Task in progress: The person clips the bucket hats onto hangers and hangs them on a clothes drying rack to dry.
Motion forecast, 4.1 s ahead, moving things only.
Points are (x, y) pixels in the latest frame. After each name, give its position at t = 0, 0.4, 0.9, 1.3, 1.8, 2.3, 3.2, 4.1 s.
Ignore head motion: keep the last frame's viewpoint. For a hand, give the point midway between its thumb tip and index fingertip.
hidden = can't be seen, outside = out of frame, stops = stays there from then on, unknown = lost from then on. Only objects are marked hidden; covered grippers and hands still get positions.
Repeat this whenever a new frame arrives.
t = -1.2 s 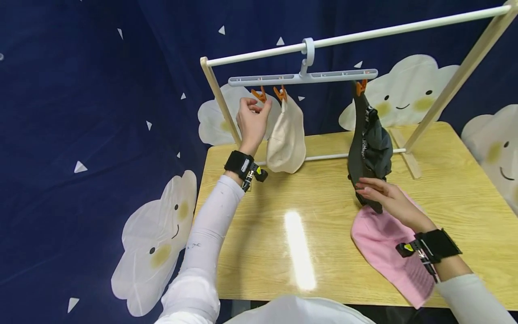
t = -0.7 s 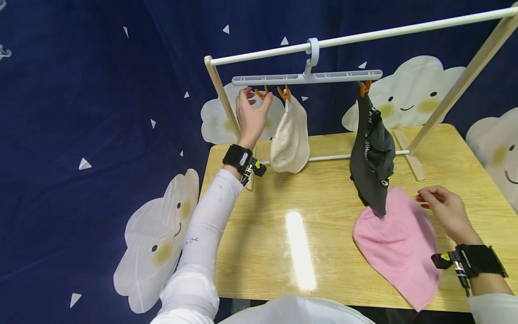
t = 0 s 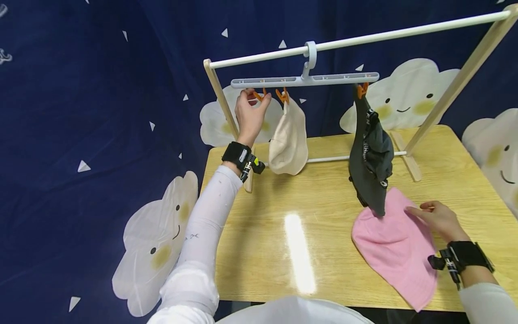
pink bucket hat: (397, 246) (395, 246) (398, 247) (401, 249) (412, 256) (408, 250) (343, 222) (284, 214)
orange hanger clip: (259, 95) (257, 96) (255, 95) (256, 95) (260, 100) (264, 100) (266, 103) (270, 107)
right hand: (419, 208) (414, 203) (416, 207) (428, 206) (455, 222) (444, 214) (372, 186) (311, 179)

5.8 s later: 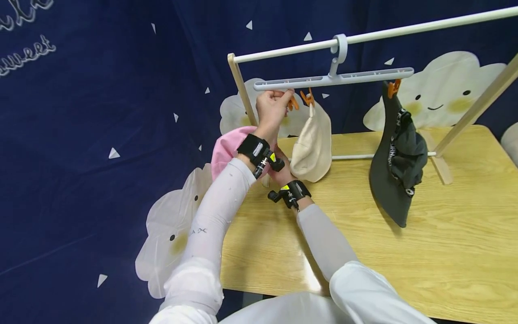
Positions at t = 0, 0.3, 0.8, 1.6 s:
pink bucket hat: hidden (264, 180) (285, 170) (288, 164)

